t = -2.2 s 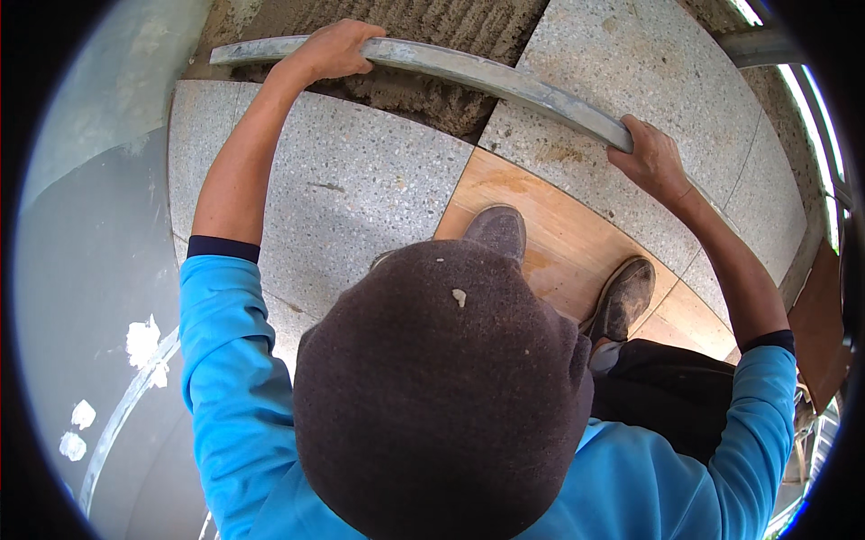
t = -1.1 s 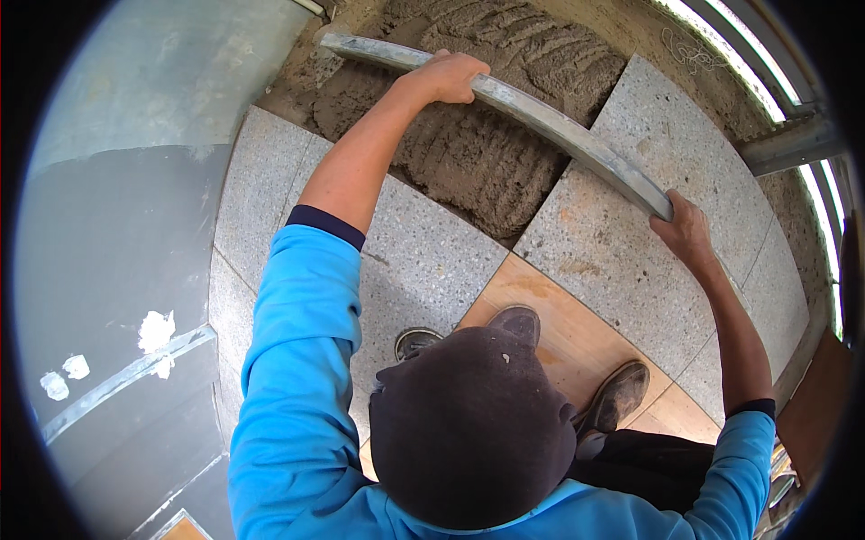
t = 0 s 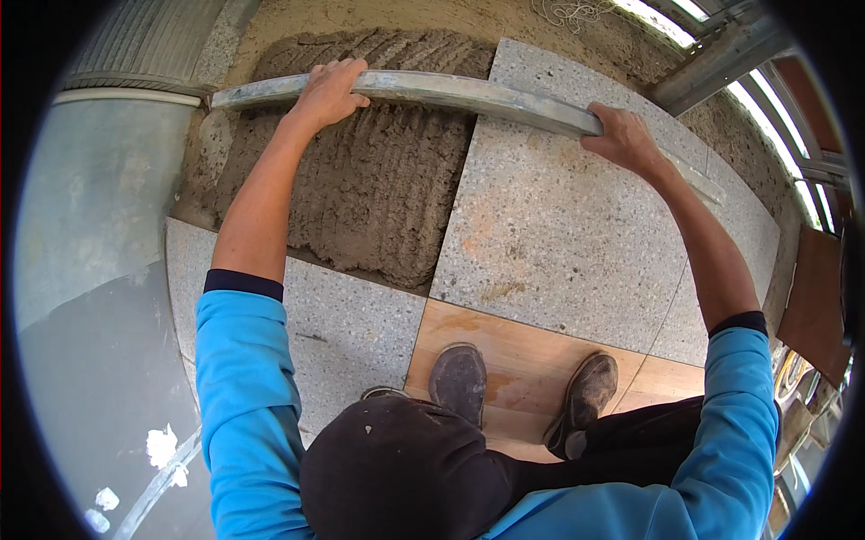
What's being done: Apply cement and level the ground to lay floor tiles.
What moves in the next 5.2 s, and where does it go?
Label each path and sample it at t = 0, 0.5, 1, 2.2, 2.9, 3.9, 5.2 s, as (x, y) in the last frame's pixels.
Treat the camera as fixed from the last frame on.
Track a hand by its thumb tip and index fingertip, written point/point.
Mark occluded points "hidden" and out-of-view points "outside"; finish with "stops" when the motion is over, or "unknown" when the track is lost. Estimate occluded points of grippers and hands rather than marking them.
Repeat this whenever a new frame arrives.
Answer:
long metal screed bar: (480, 96) (481, 79) (483, 72) (496, 63) (498, 55) (496, 28) (491, 50)
left hand: (365, 100)/(362, 67) (364, 83)/(365, 50) (365, 70)/(369, 39) (418, 65)/(410, 30) (420, 54)/(418, 21) (418, 27)/(414, 1) (409, 49)/(409, 16)
right hand: (592, 139)/(593, 121) (589, 121)/(592, 97) (589, 114)/(591, 89) (588, 105)/(597, 86) (596, 108)/(606, 88) (597, 86)/(605, 65) (584, 93)/(592, 71)

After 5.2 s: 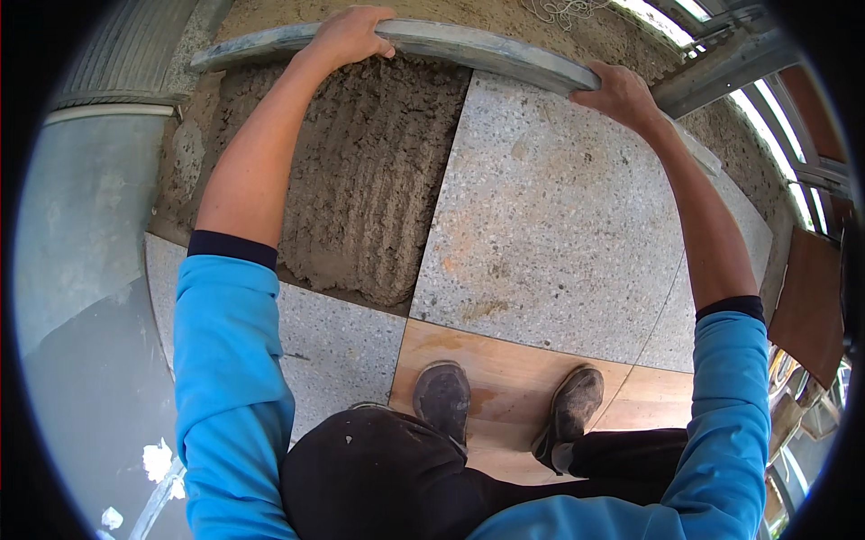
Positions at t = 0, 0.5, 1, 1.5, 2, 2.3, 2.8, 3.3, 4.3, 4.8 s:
long metal screed bar: (476, 49) (484, 36) (477, 9) (486, 18) (482, 28) (478, 19) (485, 10) (484, 24) (485, 30) (483, 43)
left hand: (387, 48)/(387, 12) (399, 32)/outside (390, 3)/outside (400, 15)/outside (396, 23)/outside (391, 13)/outside (397, 1)/outside (394, 15)/outside (401, 31)/outside (396, 44)/(396, 21)
right hand: (576, 97)/(585, 72) (578, 87)/(586, 65) (582, 74)/(595, 56) (586, 82)/(596, 59) (576, 74)/(585, 54) (580, 72)/(589, 51) (579, 63)/(590, 47) (573, 77)/(584, 54) (585, 79)/(594, 60) (587, 89)/(594, 66)

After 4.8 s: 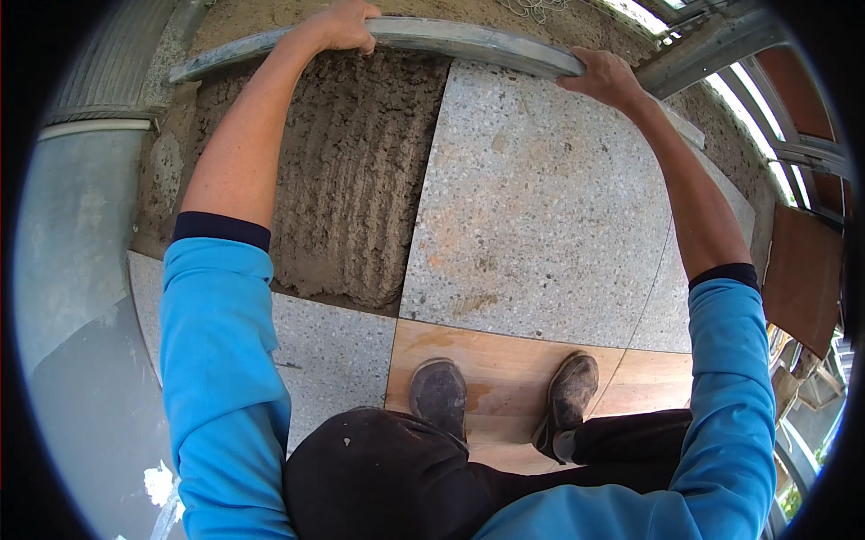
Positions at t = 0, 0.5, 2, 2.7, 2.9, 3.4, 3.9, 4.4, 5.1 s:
long metal screed bar: (457, 39) (452, 59) (406, 189) (396, 238) (393, 257) (406, 276) (413, 283) (415, 270) (424, 194)
left hand: (370, 45)/(369, 22) (357, 68)/(360, 49) (337, 203)/(344, 181) (329, 254)/(340, 232) (329, 274)/(334, 258) (315, 277)/(320, 256) (320, 284)/(322, 266) (326, 273)/(328, 251) (342, 202)/(343, 165)
right hand: (562, 79)/(567, 56) (562, 100)/(571, 77) (542, 227)/(562, 213) (534, 270)/(554, 256) (531, 282)/(551, 267) (526, 310)/(550, 296) (519, 317)/(539, 303) (523, 299)/(540, 282) (538, 231)/(559, 216)

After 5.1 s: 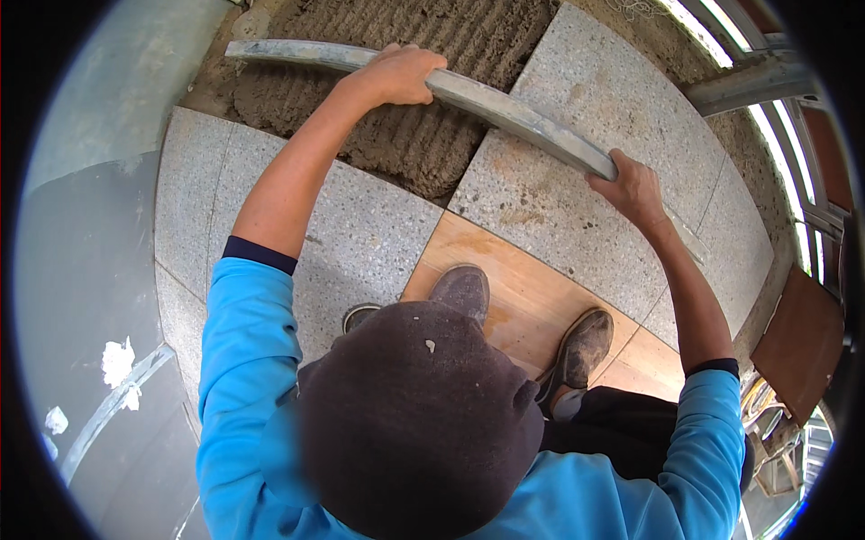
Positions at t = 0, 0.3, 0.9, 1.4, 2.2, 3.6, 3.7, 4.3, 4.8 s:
long metal screed bar: (503, 111) (510, 106) (547, 55) (560, 17) (571, 1) outside outside outside outside
left hand: (425, 95)/(436, 68) (435, 91)/(444, 63) (472, 35)/(484, 10) outside outside outside outside outside outside
right hand: (593, 177)/(613, 171) (594, 171)/(615, 165) (620, 120)/(635, 114) (633, 80)/(647, 69) (639, 61)/(648, 50) unknown

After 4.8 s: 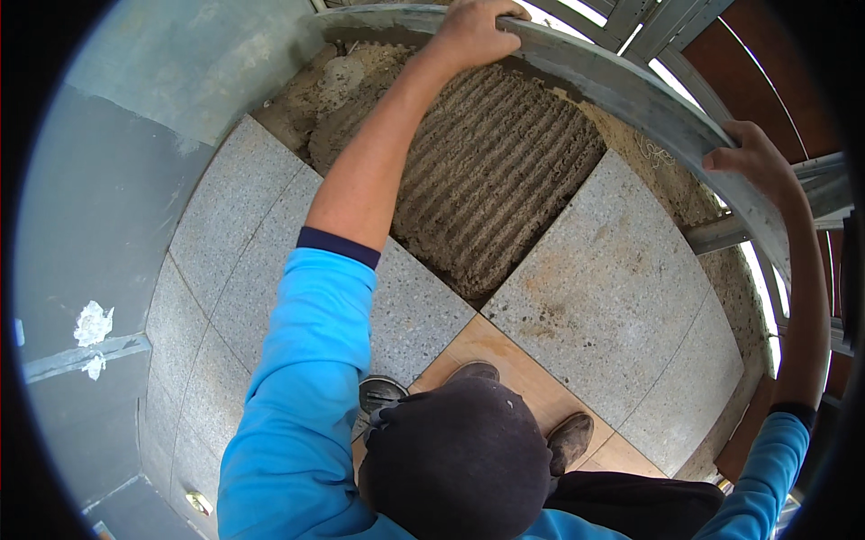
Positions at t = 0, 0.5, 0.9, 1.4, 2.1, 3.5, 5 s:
long metal screed bar: (608, 78) (619, 114) (625, 124) (626, 154) (607, 143) (617, 148) (591, 173)
left hand: (494, 50)/(507, 35) (486, 70)/(504, 51) (543, 58)/(556, 38) (566, 105)/(570, 87) (567, 103)/(573, 85) (583, 125)/(597, 105) (565, 159)/(575, 143)
right hand: (710, 160)/(712, 147) (694, 180)/(705, 170) (689, 227)/(701, 208) (666, 219)/(671, 206) (662, 212)/(665, 196) (667, 224)/(669, 200) (655, 255)/(663, 225)

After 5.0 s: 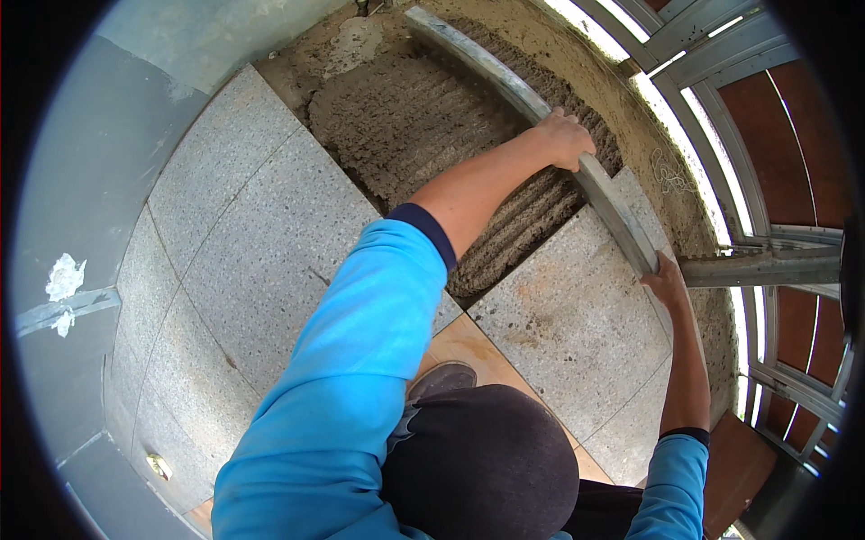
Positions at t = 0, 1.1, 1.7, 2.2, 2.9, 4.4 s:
long metal screed bar: (599, 186) (527, 241) (505, 243) (485, 264) (584, 200) (597, 182)
left hand: (577, 169)/(590, 154) (496, 232)/(512, 213) (443, 216)/(461, 194) (415, 232)/(440, 211) (518, 146)/(532, 127) (526, 122)/(538, 111)
right hand: (646, 280)/(659, 251) (592, 335)/(602, 317) (575, 343)/(584, 326) (557, 359)/(566, 343) (627, 285)/(637, 272) (637, 262)/(643, 246)

